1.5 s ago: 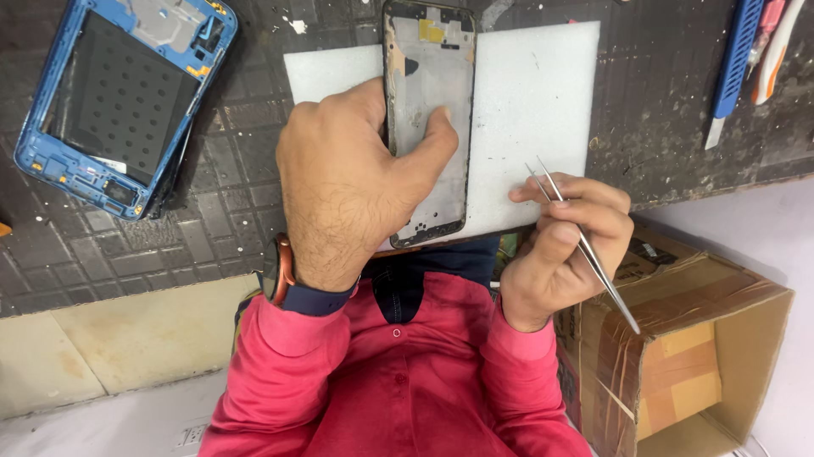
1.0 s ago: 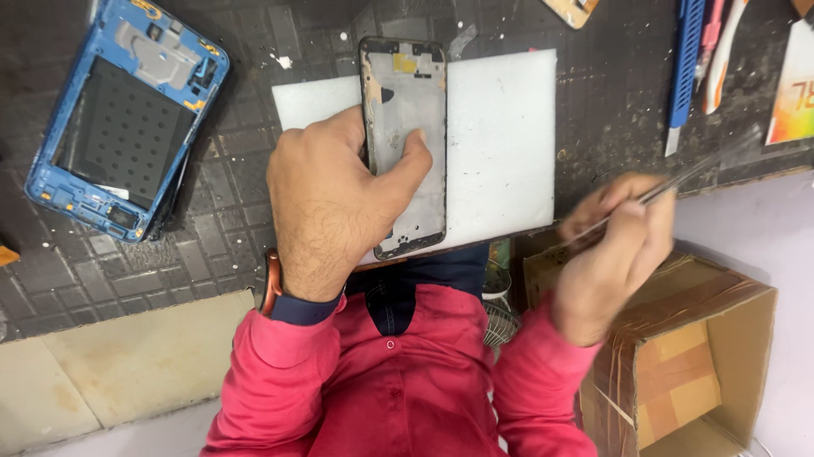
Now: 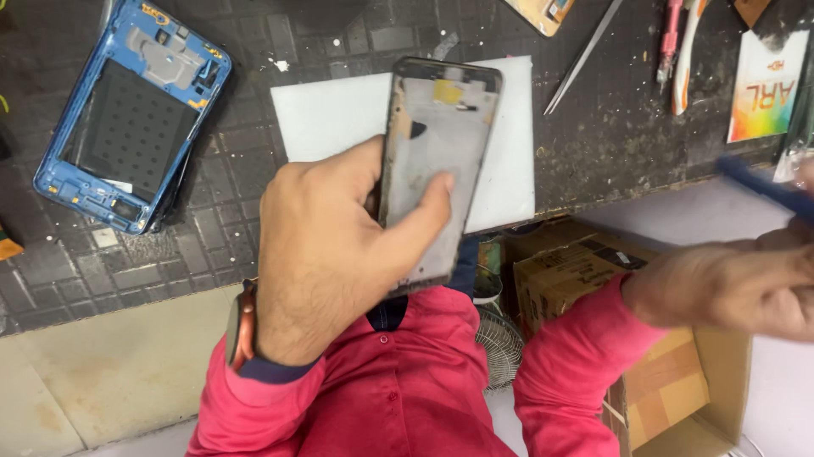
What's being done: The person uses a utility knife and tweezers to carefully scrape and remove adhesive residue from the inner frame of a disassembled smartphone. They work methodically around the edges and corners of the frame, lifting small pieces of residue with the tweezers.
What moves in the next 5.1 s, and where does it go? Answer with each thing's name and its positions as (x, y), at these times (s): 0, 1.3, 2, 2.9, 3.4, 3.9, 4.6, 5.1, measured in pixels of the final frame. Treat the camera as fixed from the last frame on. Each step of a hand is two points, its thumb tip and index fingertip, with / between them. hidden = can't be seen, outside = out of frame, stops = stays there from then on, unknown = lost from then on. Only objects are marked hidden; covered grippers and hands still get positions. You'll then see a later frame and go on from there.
black and silver phone frame: (434, 175) (391, 155) (414, 161) stops
blue utility knife: hidden (444, 146) (462, 132) (443, 150) (442, 153) (439, 154) (435, 154) (433, 159)
left hand: (440, 180)/(406, 180) (369, 178)/(344, 149) (422, 238)/(363, 152) (415, 231)/(363, 168) stops

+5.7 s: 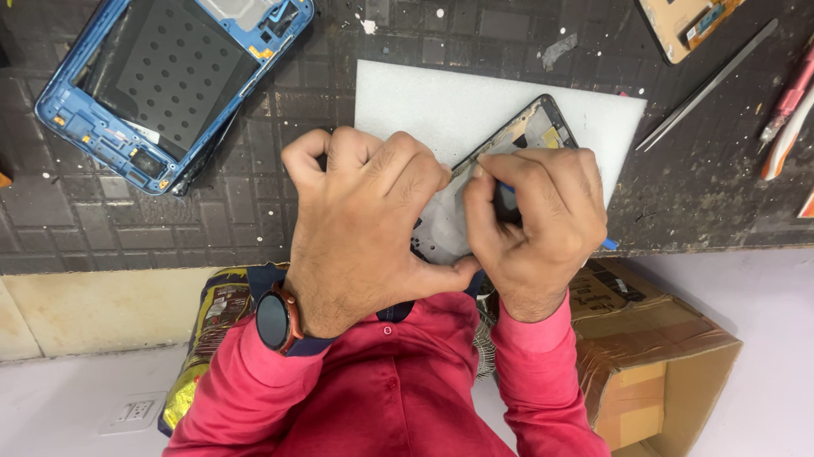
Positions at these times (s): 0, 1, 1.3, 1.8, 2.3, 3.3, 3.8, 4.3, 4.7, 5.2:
blue utility knife: (542, 206) (541, 204) (533, 206) (536, 205) (537, 208) (563, 189) (573, 195) stops
left hand: (472, 253)/(436, 185) (469, 253)/(436, 185) (466, 255)/(437, 180) (466, 253)/(435, 179) (464, 253)/(436, 180) (461, 249)/(445, 151) (467, 252)/(446, 162) stops
right hand: (487, 167)/(491, 163) (479, 173)/(484, 168) (472, 181)/(475, 175) (476, 177)/(479, 172) (481, 171)/(487, 163) (498, 159)/(508, 155) (509, 155)/(515, 152) (503, 157)/(511, 150) (498, 157)/(504, 148) (496, 161)/(504, 152)

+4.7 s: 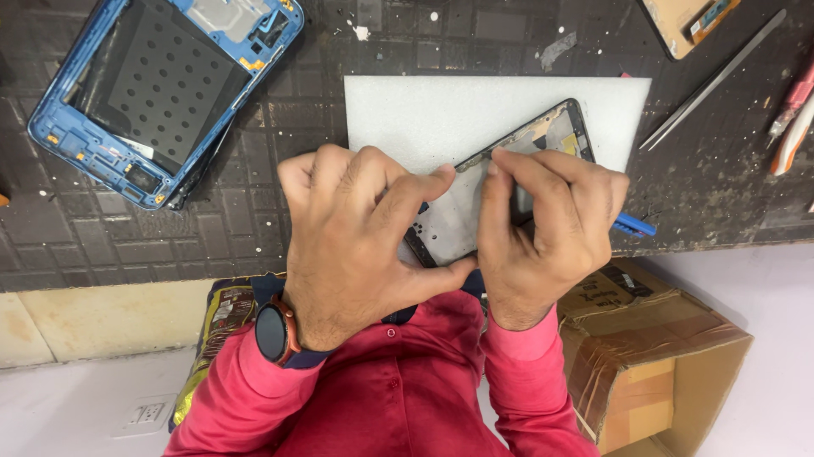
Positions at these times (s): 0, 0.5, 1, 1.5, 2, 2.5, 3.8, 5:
blue utility knife: (570, 196) (569, 197) (571, 195) (567, 198) (559, 192) (557, 189) (550, 196) (547, 193)
left hand: (470, 260)/(444, 175) (469, 260)/(445, 175) (470, 259)/(447, 173) (466, 253)/(444, 174) (465, 254)/(440, 175) (463, 256)/(438, 174) (457, 257)/(425, 185) (456, 257)/(427, 191)
right hand: (498, 163)/(503, 154) (495, 166)/(503, 158) (496, 161)/(502, 154) (492, 163)/(499, 159) (481, 168)/(486, 158) (477, 171)/(483, 159) (470, 177)/(474, 166) (463, 181)/(464, 170)

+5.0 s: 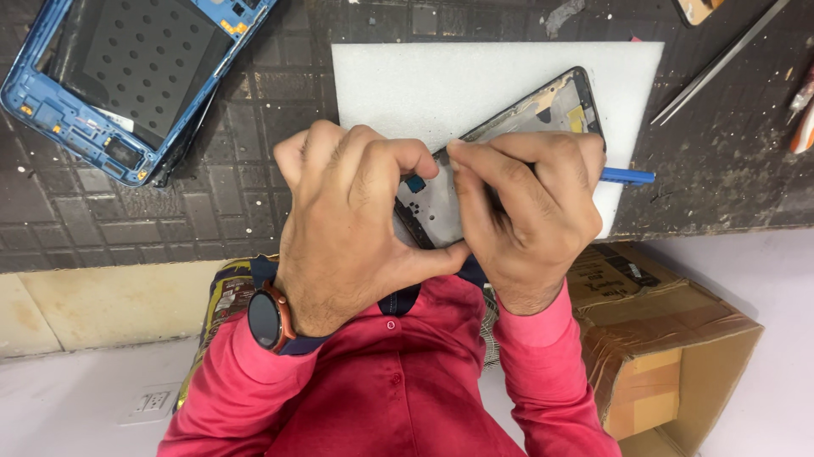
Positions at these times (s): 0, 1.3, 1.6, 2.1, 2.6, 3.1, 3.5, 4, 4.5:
black and silver phone frame: (493, 157) (495, 158) (499, 166) (510, 157) (510, 152) (513, 149) (514, 148) (511, 143) (514, 138)
blue utility knife: (549, 168) (552, 171) (573, 188) (568, 205) (553, 258) (673, 305) (599, 211) (536, 194) (534, 188)
left hand: (455, 239)/(422, 168) (453, 239)/(420, 172) (463, 243)/(422, 174) (461, 247)/(407, 159) (465, 255)/(394, 168) (467, 257)/(394, 173) (465, 257)/(390, 174) (464, 239)/(397, 162) (460, 232)/(405, 157)
right hand: (461, 158)/(461, 144) (466, 158)/(470, 144) (510, 157)/(520, 154) (498, 176)/(505, 169) (502, 228)/(510, 212) (557, 265)/(586, 231) (530, 179)/(536, 157) (472, 158)/(476, 154) (470, 151)/(475, 144)

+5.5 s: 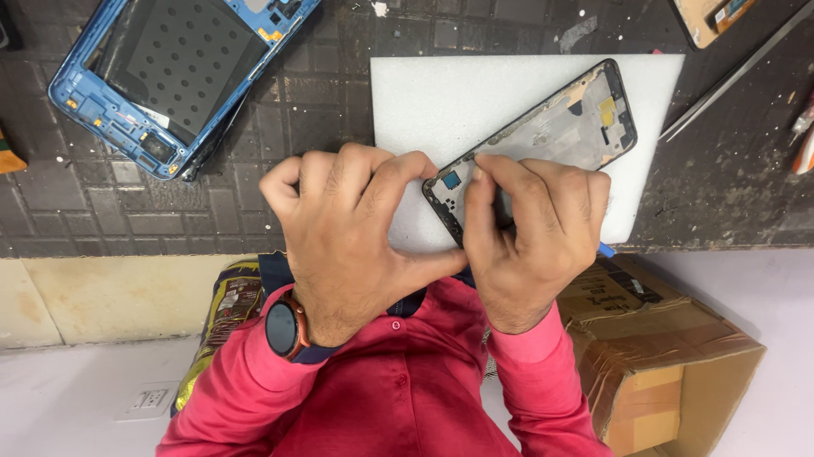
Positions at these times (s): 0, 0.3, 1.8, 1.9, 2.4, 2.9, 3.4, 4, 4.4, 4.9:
right hand: (480, 172)/(486, 165) (476, 176)/(478, 169) (472, 176)/(477, 162) (471, 178)/(475, 164) (472, 177)/(478, 163) (463, 181)/(469, 168) (461, 184)/(468, 171) (464, 182)/(472, 167) (457, 186)/(460, 173) (467, 178)/(471, 165)

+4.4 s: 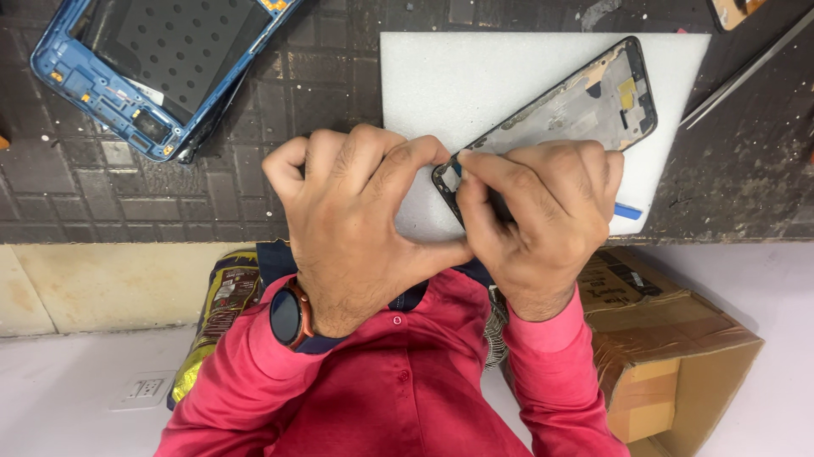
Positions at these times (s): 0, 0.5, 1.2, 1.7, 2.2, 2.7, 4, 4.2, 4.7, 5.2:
black and silver phone frame: (543, 138) (547, 138) (546, 139) (546, 145) (548, 156) stops
blue utility knife: (546, 188) (553, 191) (554, 184) (573, 160) (573, 144) (571, 134) (567, 134) stops
left hand: (489, 224)/(435, 155) (481, 225)/(437, 155) (480, 224)/(433, 156) (485, 242)/(432, 155) (472, 239)/(442, 145) (461, 226)/(438, 138) stops
right hand: (470, 169)/(476, 155) (480, 161)/(487, 146) (481, 163)/(487, 154) (471, 179)/(474, 168) (472, 160)/(469, 159) (471, 143)/(476, 134) (468, 144)/(472, 138) (467, 145)/(468, 141) stops

